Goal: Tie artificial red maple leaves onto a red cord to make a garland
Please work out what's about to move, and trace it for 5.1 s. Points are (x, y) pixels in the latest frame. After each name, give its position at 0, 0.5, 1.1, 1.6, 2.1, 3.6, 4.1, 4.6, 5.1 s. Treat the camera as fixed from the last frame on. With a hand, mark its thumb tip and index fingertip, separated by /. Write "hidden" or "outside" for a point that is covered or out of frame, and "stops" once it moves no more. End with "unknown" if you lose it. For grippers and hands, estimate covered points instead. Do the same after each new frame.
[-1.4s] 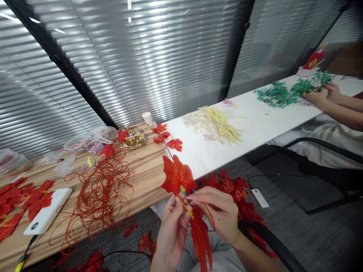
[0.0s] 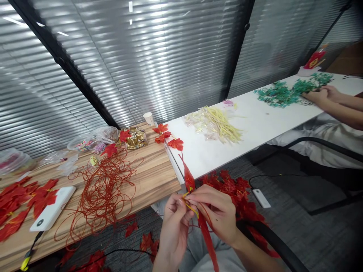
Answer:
red maple leaf sprig with cord: (193, 198) (193, 199) (194, 197) (196, 202) (202, 195) (208, 202) (209, 203) (200, 191) (208, 178)
left hand: (186, 199)/(183, 201) (188, 201)/(183, 203) (189, 200)/(183, 202) (191, 205)/(182, 210) (188, 205)/(187, 205) (181, 195)/(182, 203) (182, 187)/(185, 196) (162, 198)/(164, 193) (191, 199)/(194, 199)
right hand: (194, 202)/(187, 200) (195, 203)/(188, 204) (195, 203)/(187, 203) (196, 206)/(189, 208) (196, 207)/(191, 207) unknown

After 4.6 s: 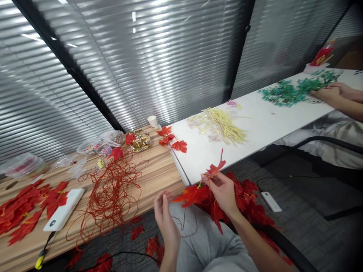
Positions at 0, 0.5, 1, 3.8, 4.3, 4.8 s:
red maple leaf sprig with cord: (205, 193) (212, 179) (225, 187) (204, 168) (196, 164) (196, 165)
left hand: (167, 199)/(169, 194) (196, 200)/(199, 200) (188, 199)/(188, 200) (166, 150)/(170, 151) (168, 144)/(169, 140) (170, 145)/(171, 148)
right hand: (204, 178)/(203, 178) (217, 171)/(218, 172) (232, 179)/(231, 180) (185, 147)/(183, 150) (170, 141)/(167, 142) (174, 142)/(172, 141)

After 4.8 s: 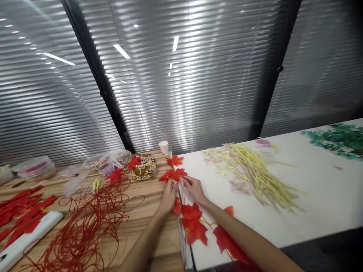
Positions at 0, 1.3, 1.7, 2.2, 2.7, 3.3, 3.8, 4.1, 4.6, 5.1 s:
red maple leaf sprig with cord: (209, 228) (209, 234) stops
right hand: (183, 180)/(180, 178) (181, 185)/(179, 189) (181, 186)/(179, 189) (182, 185)/(179, 189) (181, 186)/(179, 188) (181, 185)/(181, 191) stops

